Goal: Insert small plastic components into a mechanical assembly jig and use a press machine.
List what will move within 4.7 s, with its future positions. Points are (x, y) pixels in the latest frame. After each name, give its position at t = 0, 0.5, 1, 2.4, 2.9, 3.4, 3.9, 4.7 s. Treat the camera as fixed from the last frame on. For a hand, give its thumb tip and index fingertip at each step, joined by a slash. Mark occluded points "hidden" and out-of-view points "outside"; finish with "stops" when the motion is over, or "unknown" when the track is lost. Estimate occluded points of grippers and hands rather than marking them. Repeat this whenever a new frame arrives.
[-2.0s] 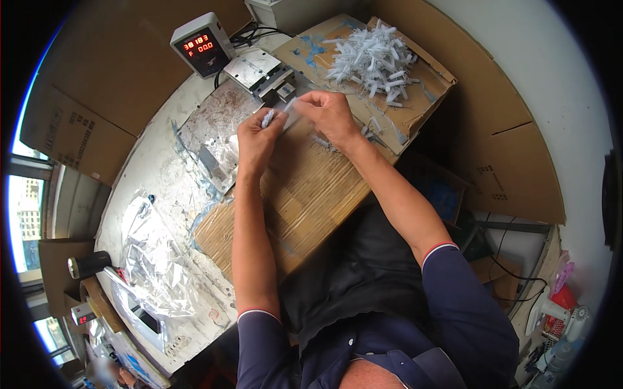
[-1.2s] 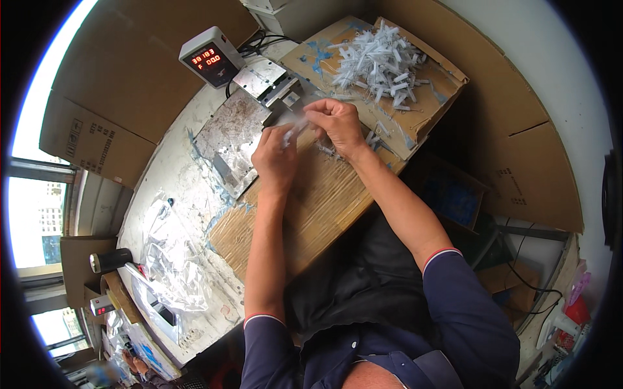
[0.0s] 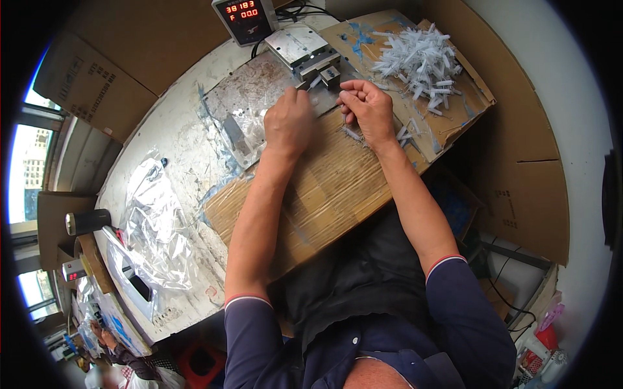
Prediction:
bunch of small translucent plastic tubes: hidden hidden hidden (317, 109) (283, 91) (275, 90) (274, 92) hidden
small translucent plastic tube: hidden hidden hidden hidden (346, 103) (332, 103) (328, 80) (315, 81)
left hand: (304, 102)/(302, 104) (304, 102)/(302, 101) (303, 98)/(301, 101) (324, 107)/(321, 106) (286, 86)/(282, 77) (279, 86)/(270, 77) (280, 89)/(271, 79) (315, 91)/(295, 82)
right hand: (342, 94)/(341, 87) (343, 94)/(342, 87) (343, 95)/(341, 89) (332, 91)/(331, 95) (351, 115)/(358, 114) (346, 107)/(349, 106) (336, 89)/(340, 90) (343, 89)/(347, 91)

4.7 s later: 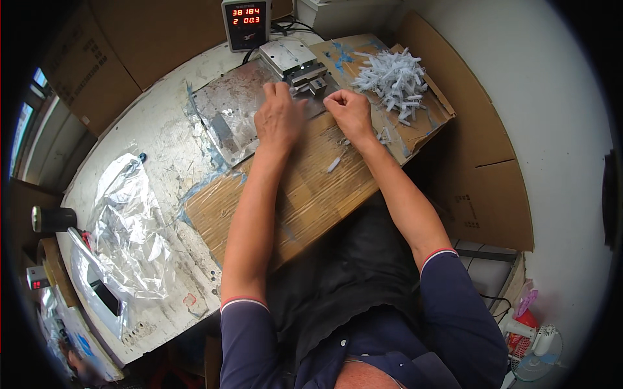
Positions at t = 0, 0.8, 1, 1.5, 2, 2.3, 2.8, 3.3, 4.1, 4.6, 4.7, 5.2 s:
bunch of small translucent plastic tubes: hidden hidden hidden (265, 86) (253, 86) (252, 91) hidden hidden hidden (264, 84) (266, 79) (254, 82)
small translucent plastic tube: (304, 89) (298, 86) (299, 86) (277, 69) hidden hidden hidden hidden hidden hidden hidden hidden
small translucent plastic tube: (334, 164) (349, 161) (340, 153) (333, 108) (317, 92) (312, 89) (320, 87) (306, 85) (305, 83) (278, 65) (275, 63) hidden
small translucent plastic tube: hidden hidden hidden hidden hidden hidden hidden (348, 121) (340, 120) (325, 112) (324, 109) (310, 91)
left hand: (302, 99)/(285, 88) (288, 92)/(287, 86) (291, 94)/(286, 88) (280, 80)/(281, 76) (262, 81)/(261, 75) (261, 83)/(259, 79) (284, 85)/(280, 85) (299, 95)/(287, 85) (294, 91)/(287, 88) (274, 80)/(276, 76) (270, 76)/(275, 74) (265, 78)/(261, 64)
right hand: (327, 99)/(328, 102) (345, 156)/(339, 153) (346, 152)/(344, 151) (332, 121)/(336, 123) (315, 102)/(320, 105) (315, 100)/(316, 101) (318, 94)/(321, 99) (353, 116)/(357, 115) (344, 122)/(354, 120) (335, 122)/(338, 124) (334, 117)/(337, 120) (315, 103)/(319, 104)

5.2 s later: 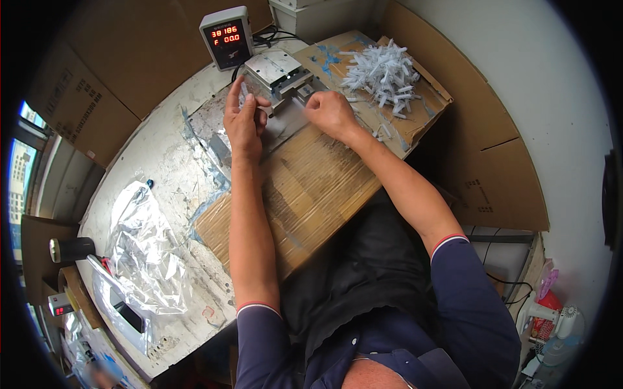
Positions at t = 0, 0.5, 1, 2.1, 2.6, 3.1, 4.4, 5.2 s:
small translucent plastic tube: (300, 99) (299, 97) (293, 98) (289, 92) (239, 87) (228, 93) hidden hidden
small translucent plastic tube: hidden hidden (339, 134) (322, 132) (309, 109) (300, 99) (282, 98) (255, 81)
small translucent plastic tube: hidden hidden hidden hidden hidden hidden (356, 145) (341, 129)
left hand: (252, 94)/(247, 81) (243, 96)/(245, 97) (294, 105)/(272, 100) (286, 100)/(277, 99) (247, 93)/(242, 81) (230, 95)/(232, 85) (284, 103)/(273, 98) (253, 89)/(259, 86)
right hand: (306, 110)/(311, 111) (306, 105)/(307, 107) (318, 100)/(323, 104) (333, 133)/(335, 132) (321, 117)/(323, 117) (306, 106)/(309, 107) (353, 125)/(361, 125) (346, 132)/(350, 133)

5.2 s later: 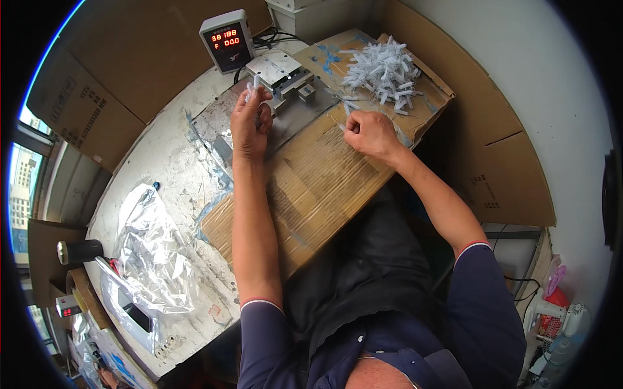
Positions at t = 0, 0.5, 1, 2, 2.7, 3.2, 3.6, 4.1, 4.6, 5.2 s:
bunch of small translucent plastic tubes: (249, 94) (244, 92) (246, 91) (227, 105) (266, 102) hidden hidden hidden (253, 94) (244, 95)
small translucent plastic tube: (343, 127) (324, 144) (320, 141) (306, 104) (304, 98) (290, 99) (287, 100) (286, 97) (255, 86) hidden
small translucent plastic tube: hidden hidden hidden hidden hidden (348, 111) (348, 111) (339, 119) (337, 118) (333, 112)
left hand: (254, 90)/(261, 87) (248, 91)/(257, 83) (253, 88)/(258, 85) (243, 89)/(239, 95) (276, 97)/(262, 101) (293, 104)/(276, 98) (290, 103)/(276, 97) (280, 103)/(275, 100) (260, 92)/(265, 87) (246, 91)/(257, 84)
right hand: (348, 130)/(352, 131) (336, 134)/(323, 131) (325, 140)/(328, 135) (315, 110)/(318, 111) (306, 102)/(311, 104) (342, 97)/(346, 99) (357, 109)/(359, 108) (346, 111)/(343, 112) stops

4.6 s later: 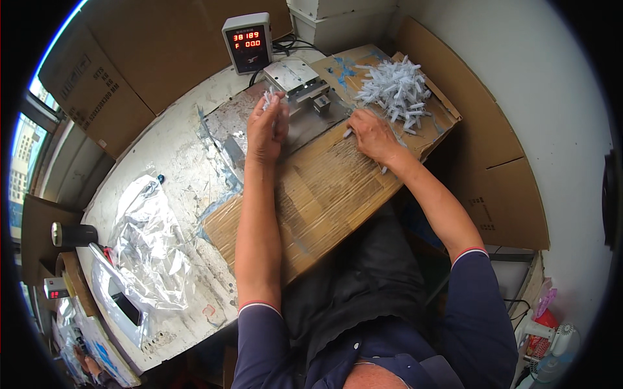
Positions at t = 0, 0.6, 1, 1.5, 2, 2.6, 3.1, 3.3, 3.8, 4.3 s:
bunch of small translucent plastic tubes: (269, 99) (260, 100) (254, 106) (252, 107) (254, 106) hidden hidden hidden (261, 106) (244, 104)
small translucent plastic tube: (348, 132) (344, 125) (335, 121) (315, 113) (315, 108) (303, 110) (298, 107) (298, 108) (265, 99) (270, 97)
small translucent plastic tube: hidden hidden hidden hidden hidden hidden (372, 155) (372, 155) (355, 134) (348, 143)
left hand: (276, 99)/(281, 94) (262, 96)/(273, 90) (264, 96)/(270, 99) (262, 101)/(265, 102) (262, 99)/(265, 105) (307, 114)/(290, 108) (301, 114)/(289, 108) (299, 113)/(289, 108) (278, 102)/(276, 102) (259, 101)/(255, 96)
right hand: (356, 128)/(352, 125) (353, 127)/(355, 124) (345, 126)/(349, 124) (319, 118)/(325, 114) (316, 113)/(326, 111) (336, 113)/(347, 114) (371, 132)/(379, 132) (370, 134)/(379, 133) (358, 129)/(360, 126) (351, 137)/(347, 134)

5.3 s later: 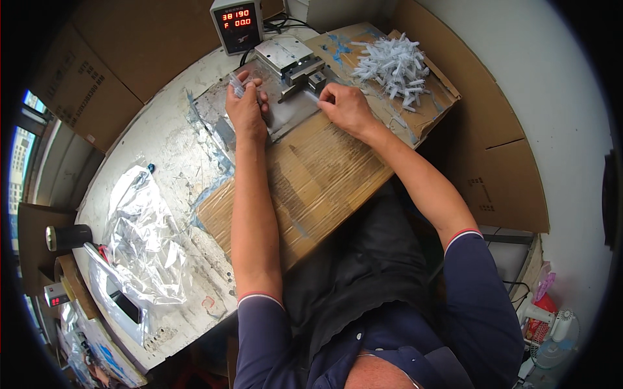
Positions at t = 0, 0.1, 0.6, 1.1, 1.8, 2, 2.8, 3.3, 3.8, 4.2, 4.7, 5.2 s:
bunch of small translucent plastic tubes: (237, 87) (239, 85) (248, 85) (292, 86) hidden hidden (260, 83) (296, 84) (246, 85) (233, 90) (272, 83) hidden
small translucent plastic tube: (311, 96) (308, 93) (309, 86) (302, 85) (297, 80) (299, 80) (268, 76) hidden hidden hidden hidden hidden
small translucent plastic tube: hidden hidden hidden hidden (371, 132) (369, 130) (345, 125) (320, 86) (312, 90) (309, 85) (314, 86) (293, 83)
left hand: (252, 80)/(247, 74) (251, 80)/(248, 74) (258, 76)/(259, 82) (301, 91)/(285, 86) (293, 90)/(285, 86) (292, 87)/(284, 85) (279, 83)/(273, 84) (315, 91)/(310, 87) (255, 73)/(259, 76) (242, 80)/(246, 86) (282, 79)/(269, 87) (295, 94)/(280, 88)
right hand: (320, 104)/(325, 100) (315, 100)/(320, 96) (314, 91)/(321, 90) (326, 90)/(335, 91) (381, 126)/(382, 124) (373, 132)/(377, 129) (358, 133)/(362, 130) (325, 94)/(326, 98) (317, 99)/(323, 96) (315, 94)/(321, 89) (314, 92)/(321, 91) (364, 95)/(368, 93)

